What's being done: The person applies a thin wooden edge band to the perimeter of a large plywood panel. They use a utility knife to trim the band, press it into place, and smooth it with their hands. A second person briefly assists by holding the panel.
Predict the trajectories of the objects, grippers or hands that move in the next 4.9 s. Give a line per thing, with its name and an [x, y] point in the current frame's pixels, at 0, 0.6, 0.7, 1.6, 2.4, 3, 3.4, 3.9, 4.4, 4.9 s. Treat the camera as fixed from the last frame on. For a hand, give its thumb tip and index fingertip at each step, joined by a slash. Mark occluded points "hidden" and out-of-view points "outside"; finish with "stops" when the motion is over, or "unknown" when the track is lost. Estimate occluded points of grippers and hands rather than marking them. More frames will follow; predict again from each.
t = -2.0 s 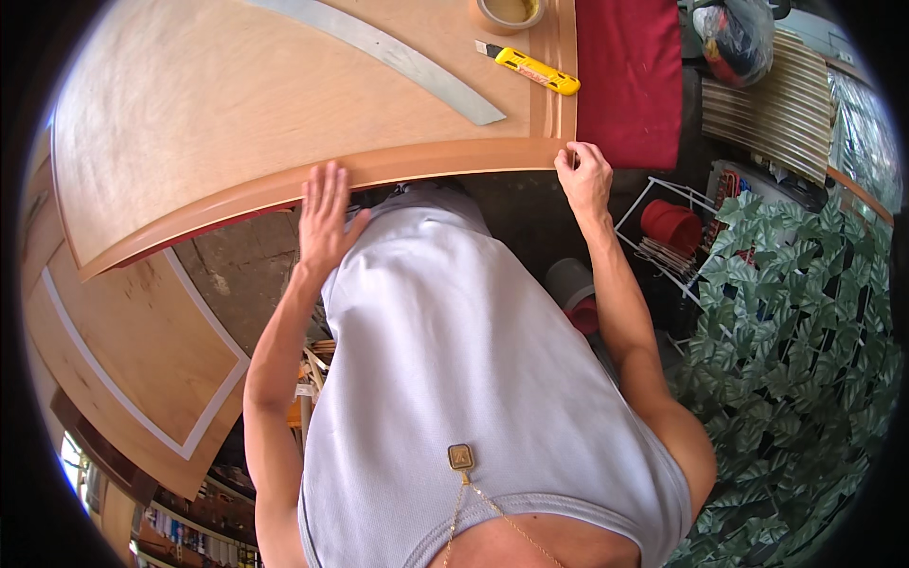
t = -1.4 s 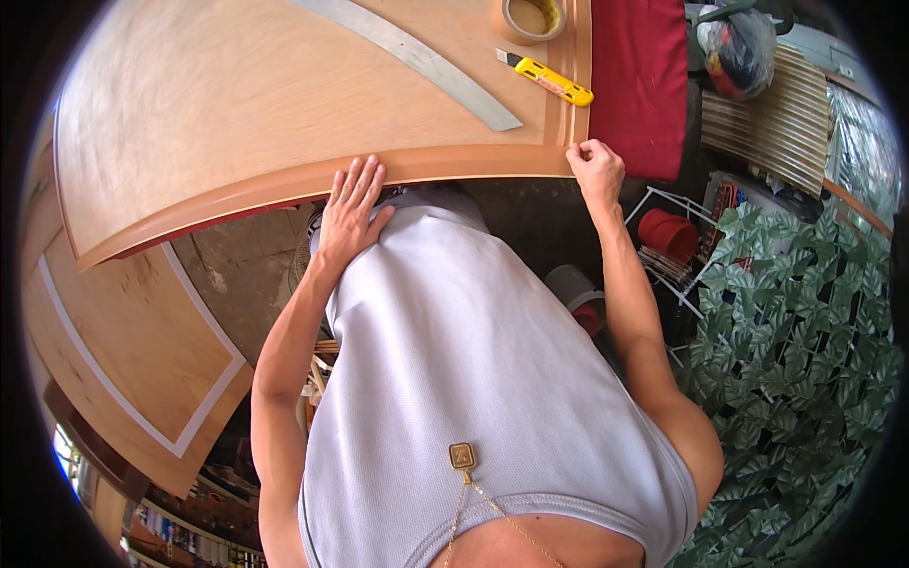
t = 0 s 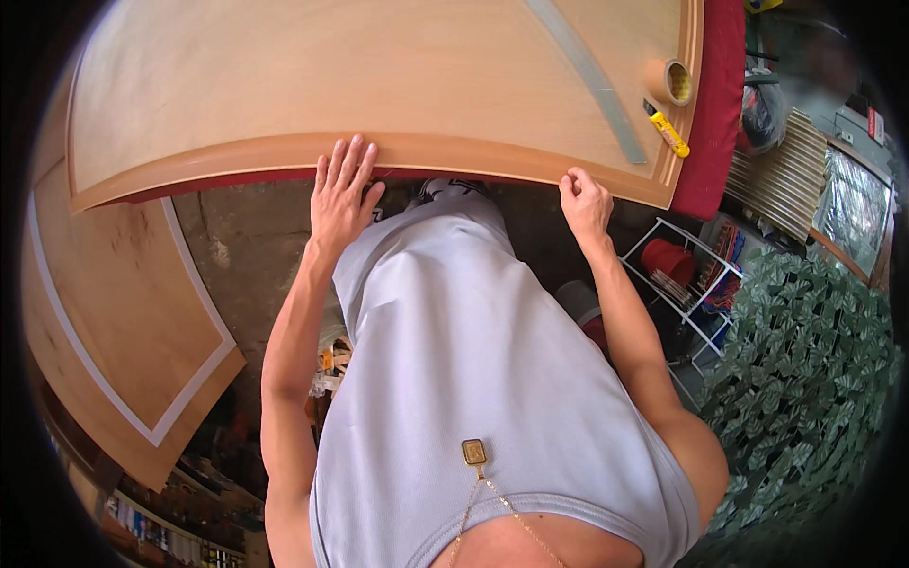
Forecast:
left hand: [376, 184]/[370, 145] [280, 177]/[267, 146] [265, 180]/[249, 150] [151, 184]/[138, 165] [129, 188]/[119, 173] [96, 199]/[88, 187] [101, 219]/[95, 213] [161, 268]/[164, 268] [84, 214]/[85, 209] [87, 191]/[86, 186]
right hand: [565, 178]/[570, 173] [431, 166]/[446, 150] [414, 172]/[432, 150] [268, 170]/[285, 148] [183, 187]/[197, 160] [124, 206]/[134, 185] [106, 217]/[113, 193] [89, 223]/[96, 201] [84, 233]/[85, 205] [154, 203]/[168, 184]

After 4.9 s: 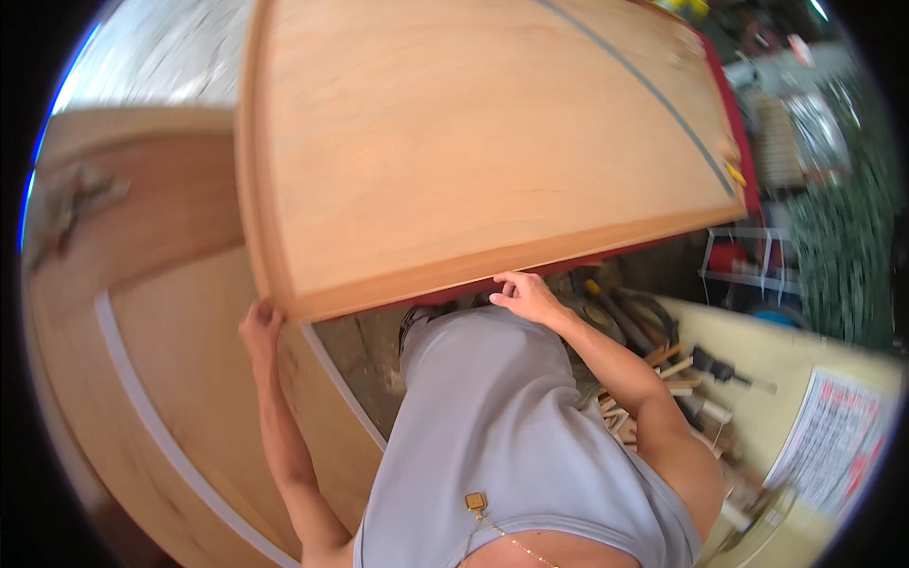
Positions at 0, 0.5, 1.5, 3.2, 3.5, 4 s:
yellow utility knife: [736, 175] [736, 175] [734, 177] [421, 380] [292, 345] [265, 327]
left hand: [276, 308]/[268, 303] [262, 300]/[255, 299] [438, 371]/[408, 372] [320, 280]/[316, 276] [323, 289]/[323, 288] [330, 296]/[335, 287]
right hand: [494, 299]/[498, 281] [581, 309]/[587, 304] [722, 179]/[725, 168] [419, 357]/[420, 336] [305, 352]/[313, 324] [288, 340]/[302, 314]

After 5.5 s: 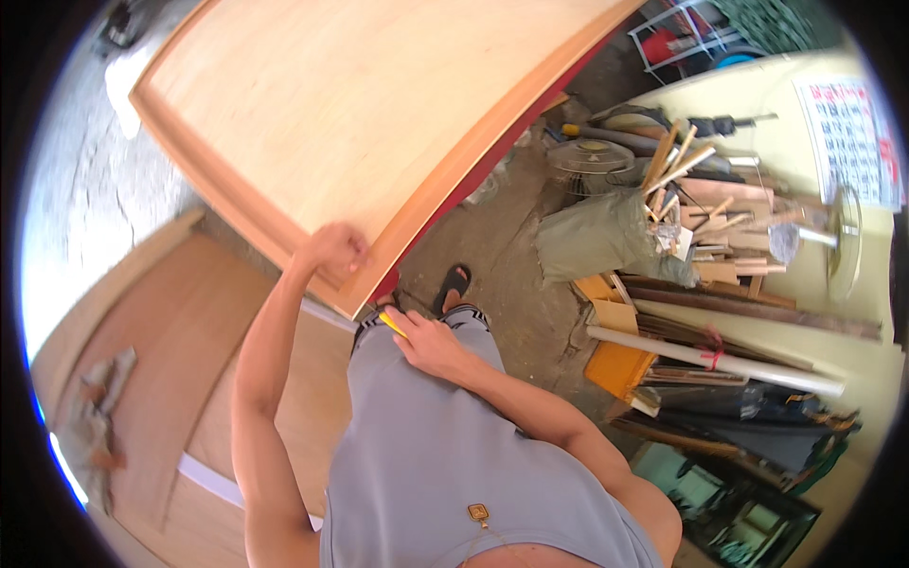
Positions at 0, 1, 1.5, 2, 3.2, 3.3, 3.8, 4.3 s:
yellow utility knife: [393, 325] [627, 244] [632, 151] [633, 65] outside outside outside [638, 3]
left hand: [362, 265]/[358, 260] [432, 142]/[410, 130] [522, 28]/[523, 45] [591, 28]/[596, 42] outside outside outside [601, 16]/[582, 7]
right hand: [397, 336]/[391, 303] [634, 230]/[626, 233] [638, 133]/[627, 138] [641, 51]/[627, 53] outside outside outside outside

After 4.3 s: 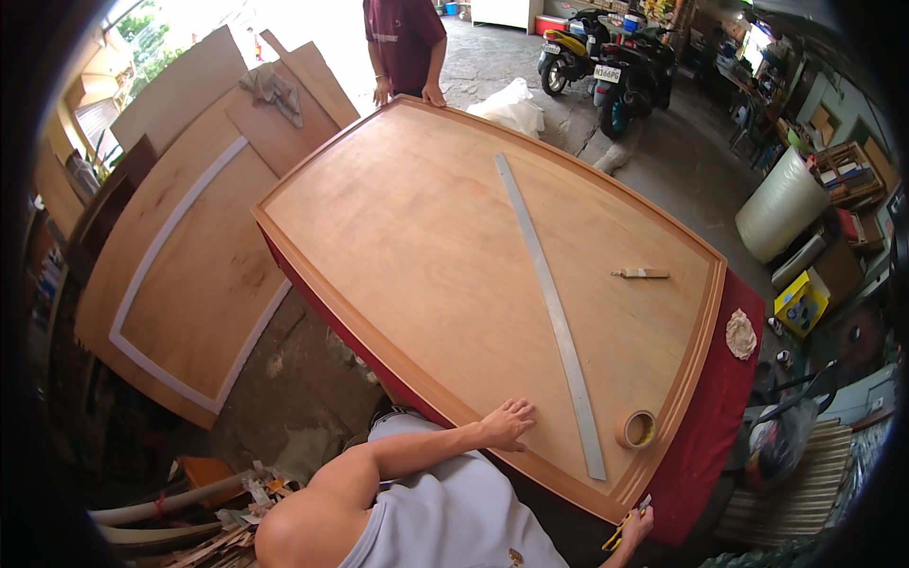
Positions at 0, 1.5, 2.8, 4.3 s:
yellow utility knife: [623, 530] [620, 516] [494, 462] [446, 322]
left hand: [523, 450]/[532, 422] [502, 437]/[506, 433] [427, 382]/[430, 378] [385, 353]/[387, 351]
right hand: [636, 509]/[637, 509] [611, 516]/[617, 515] [501, 463]/[511, 437] [599, 404]/[610, 401]

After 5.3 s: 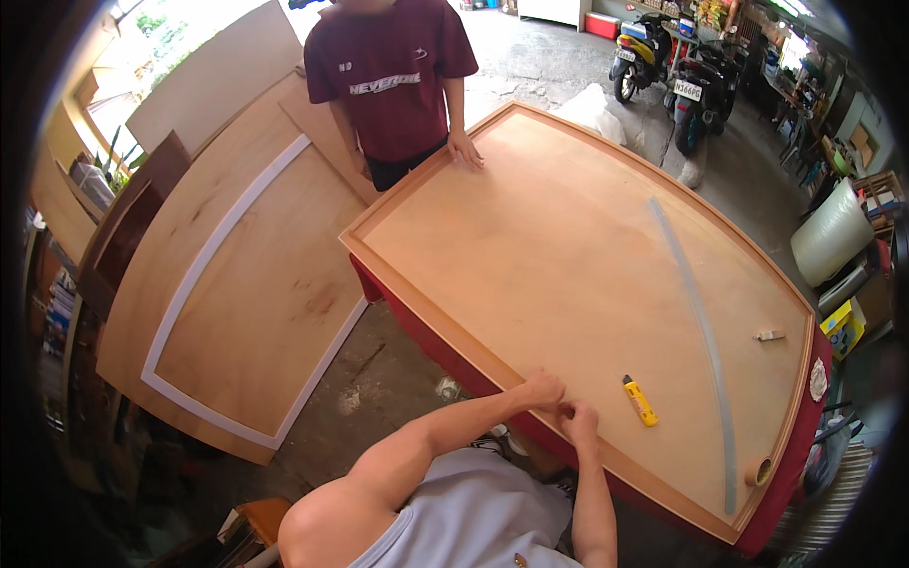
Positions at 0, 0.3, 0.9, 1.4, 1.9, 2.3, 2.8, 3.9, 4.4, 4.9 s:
left hand: [551, 406]/[549, 400] [554, 406]/[553, 401] [553, 408]/[551, 406] [545, 403]/[546, 398] [552, 404]/[555, 389] [552, 426]/[560, 411] [557, 434]/[570, 425] [569, 445]/[581, 433] [581, 458]/[596, 446] [593, 465]/[604, 452]
right hand: [558, 413]/[559, 408] [561, 412]/[563, 409] [559, 413]/[562, 411] [565, 412]/[566, 408] [574, 411]/[578, 408] [578, 419]/[583, 418] [585, 437]/[582, 434] [596, 448]/[594, 445] [606, 459]/[606, 457] [619, 469]/[617, 466]

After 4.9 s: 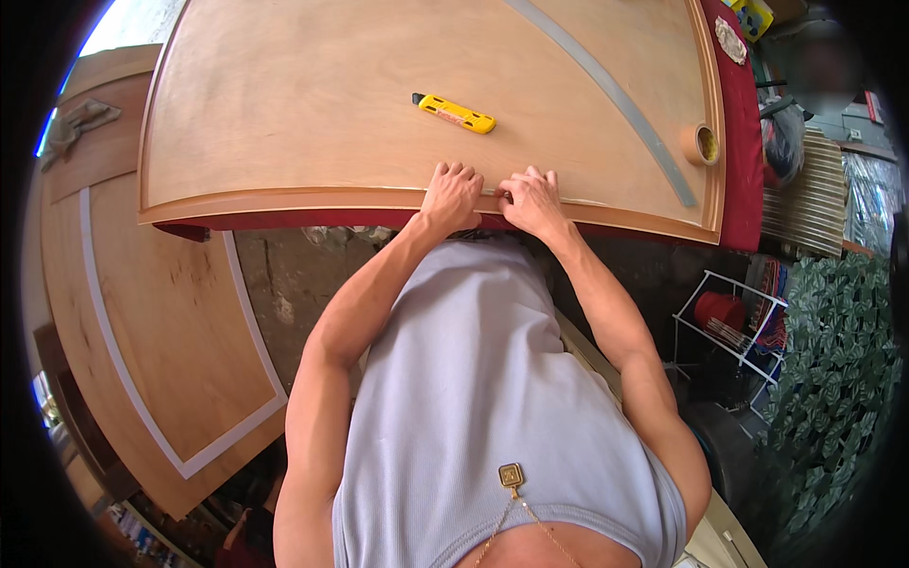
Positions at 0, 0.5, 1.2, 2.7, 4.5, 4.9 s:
left hand: [471, 213]/[473, 192] [489, 214]/[490, 193] [520, 218]/[524, 197] [579, 224]/[585, 206] [644, 239]/[652, 223] [647, 233]/[650, 216]
right hand: [505, 201]/[501, 198] [531, 203]/[525, 201] [548, 204]/[547, 203] [621, 218]/[618, 214] [683, 232]/[677, 229] [691, 228]/[687, 225]

